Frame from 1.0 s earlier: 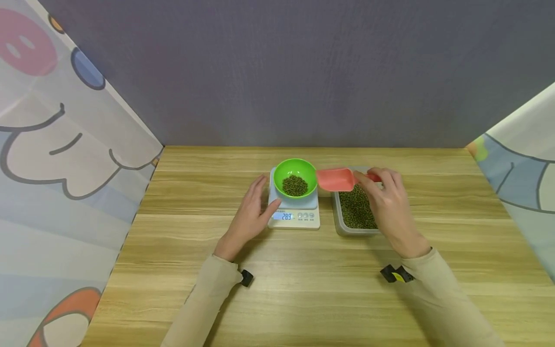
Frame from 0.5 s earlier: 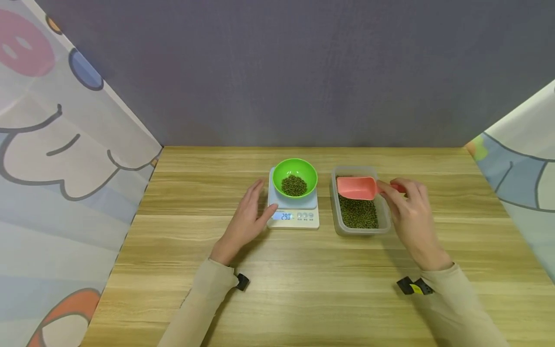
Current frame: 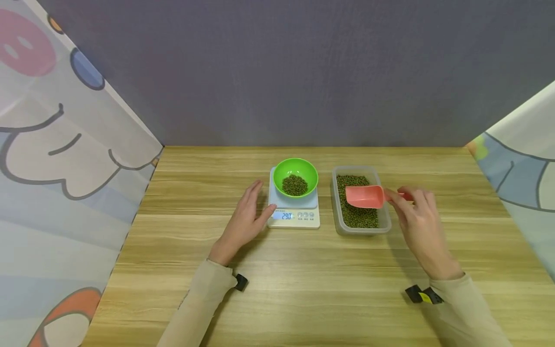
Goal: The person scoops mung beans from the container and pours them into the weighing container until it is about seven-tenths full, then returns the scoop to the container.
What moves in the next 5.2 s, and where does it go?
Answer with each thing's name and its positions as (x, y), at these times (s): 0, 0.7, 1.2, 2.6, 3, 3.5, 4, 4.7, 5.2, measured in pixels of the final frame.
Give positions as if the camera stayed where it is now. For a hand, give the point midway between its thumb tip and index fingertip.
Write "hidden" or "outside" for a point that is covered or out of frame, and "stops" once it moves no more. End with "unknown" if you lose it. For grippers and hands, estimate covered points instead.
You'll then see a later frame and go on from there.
red plastic scoop: (372, 197) (374, 208) (371, 211) (366, 212) (367, 210) (369, 209) (371, 208) (373, 199) (364, 186)
right hand: (392, 199) (401, 207) (395, 209) (382, 212) (384, 210) (390, 212) (392, 212) (395, 202) (384, 188)

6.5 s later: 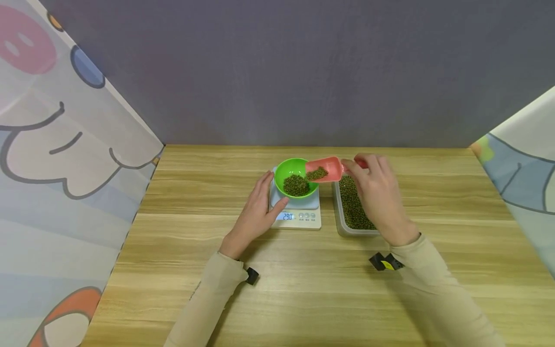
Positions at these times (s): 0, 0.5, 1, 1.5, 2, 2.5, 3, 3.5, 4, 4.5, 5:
red plastic scoop: (331, 169) (331, 168) (337, 169) (363, 177) (375, 186) (377, 195) (379, 197) (375, 203) (372, 204) (367, 206) (367, 207)
left hand: (279, 185) (278, 186) (277, 188) (270, 190) (267, 193) stops
right hand: (349, 167) (355, 165) (356, 168) (383, 177) (395, 186) (404, 194) (401, 196) (397, 201) (388, 205) (384, 207) (383, 209)

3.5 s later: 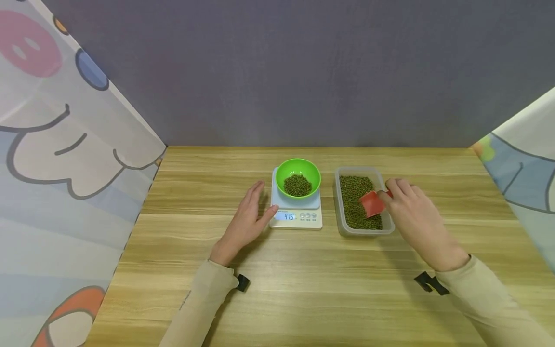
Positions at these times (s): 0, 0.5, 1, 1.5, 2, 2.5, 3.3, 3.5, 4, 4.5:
red plastic scoop: (376, 202) (373, 204) (368, 205) (368, 207) (371, 205) (373, 203) (374, 202) (374, 200) (364, 186) (340, 173)
right hand: (397, 201) (389, 205) (384, 207) (384, 209) (391, 208) (393, 207) (395, 206) (396, 204) (384, 189) (359, 173)

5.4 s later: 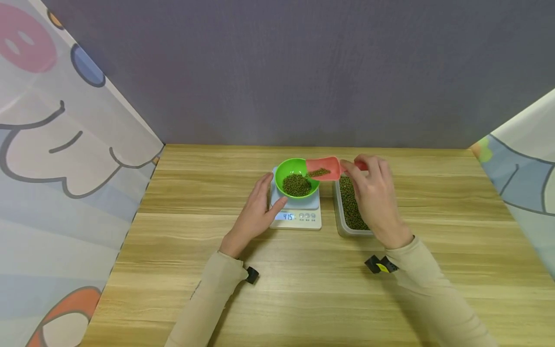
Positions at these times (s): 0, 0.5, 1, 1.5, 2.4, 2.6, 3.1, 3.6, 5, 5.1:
red plastic scoop: (330, 169) (332, 168) (352, 174) (369, 178) (378, 185) (380, 185) (371, 192) (367, 195) stops
right hand: (347, 168) (349, 168) (369, 174) (388, 180) (398, 187) (404, 186) (393, 191) (385, 194) stops

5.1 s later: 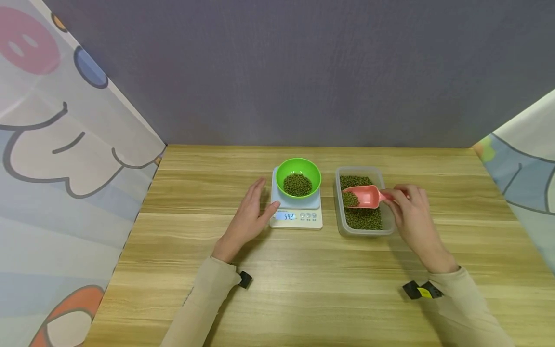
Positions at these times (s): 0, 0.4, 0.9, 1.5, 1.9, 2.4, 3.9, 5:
red plastic scoop: (369, 197) (370, 197) (372, 195) (371, 179) (346, 169) (330, 168) (358, 179) (374, 203)
right hand: (386, 197) (390, 200) (393, 198) (392, 182) (365, 168) (345, 166) (377, 181) (399, 204)

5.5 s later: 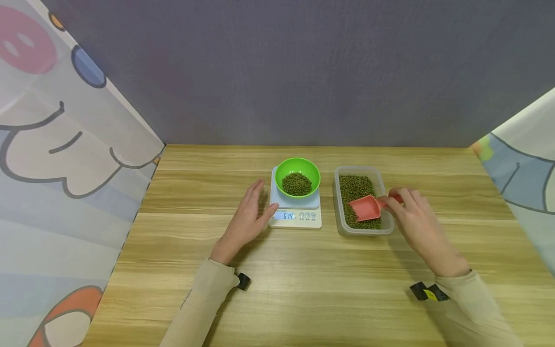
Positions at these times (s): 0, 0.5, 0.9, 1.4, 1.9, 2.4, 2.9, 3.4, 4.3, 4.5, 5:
red plastic scoop: (370, 207) (366, 209) (365, 209) (365, 210) (368, 209) (371, 206) (374, 204) (375, 203) (373, 189) (367, 183) (344, 171)
right hand: (385, 207) (382, 208) (379, 211) (381, 212) (384, 210) (391, 211) (394, 208) (395, 208) (394, 194) (387, 188) (362, 173)

